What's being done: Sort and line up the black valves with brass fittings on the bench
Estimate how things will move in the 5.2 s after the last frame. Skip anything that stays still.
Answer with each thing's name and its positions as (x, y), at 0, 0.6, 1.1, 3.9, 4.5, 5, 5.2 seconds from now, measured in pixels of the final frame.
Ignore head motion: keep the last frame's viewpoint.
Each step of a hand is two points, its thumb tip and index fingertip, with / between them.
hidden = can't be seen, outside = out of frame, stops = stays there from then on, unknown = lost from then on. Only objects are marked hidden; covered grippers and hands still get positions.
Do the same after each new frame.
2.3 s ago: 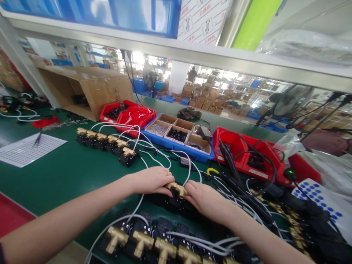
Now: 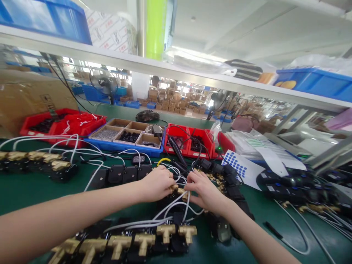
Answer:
black valve with brass fitting: (168, 197) (168, 188) (166, 188) (170, 184) stops
black valve with brass fitting: (183, 198) (181, 188) (180, 189) (185, 182) stops
black valve with brass fitting: (30, 263) (30, 263) (30, 263) (30, 263) (30, 263) (47, 237) outside
black valve with brass fitting: hidden hidden hidden (73, 260) (65, 259) (65, 260) (60, 262)
black valve with brass fitting: (97, 255) (97, 255) (97, 255) (97, 255) (97, 255) (101, 252) (103, 251)
left hand: (172, 192)/(172, 190) (169, 173)/(171, 173) (168, 196)/(176, 184) outside/(91, 238) (81, 244)/(94, 221) (67, 226)/(83, 211) (53, 235)/(71, 220)
right hand: (185, 197)/(186, 195) (183, 176)/(182, 173) (194, 183)/(189, 184) (168, 240)/(164, 221) (165, 240)/(163, 218) unknown

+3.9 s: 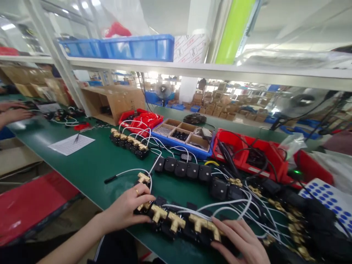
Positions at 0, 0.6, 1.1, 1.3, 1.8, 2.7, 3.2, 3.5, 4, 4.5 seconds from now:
black valve with brass fitting: (143, 183) (143, 183) (134, 187) (122, 200) (129, 191) (133, 184) stops
black valve with brass fitting: (144, 210) (143, 205) (140, 207) (138, 206) (147, 194) hidden hidden hidden (143, 190) (143, 190)
black valve with brass fitting: (158, 217) (158, 217) (159, 216) (160, 215) (161, 214) (157, 215) (154, 215) (161, 201) (161, 202) hidden
black valve with brass fitting: (174, 224) (174, 224) (174, 224) (174, 224) (174, 224) (168, 217) (165, 212) (173, 211) (175, 209) (175, 213)
left hand: (149, 218)/(155, 201) (152, 201)/(159, 189) (141, 186)/(150, 179) (135, 187)/(143, 182) (145, 180)/(149, 182) (156, 210)/(164, 203) (165, 211)/(164, 201) (169, 188)/(167, 191) (166, 184)/(171, 188) (172, 225)/(182, 211)

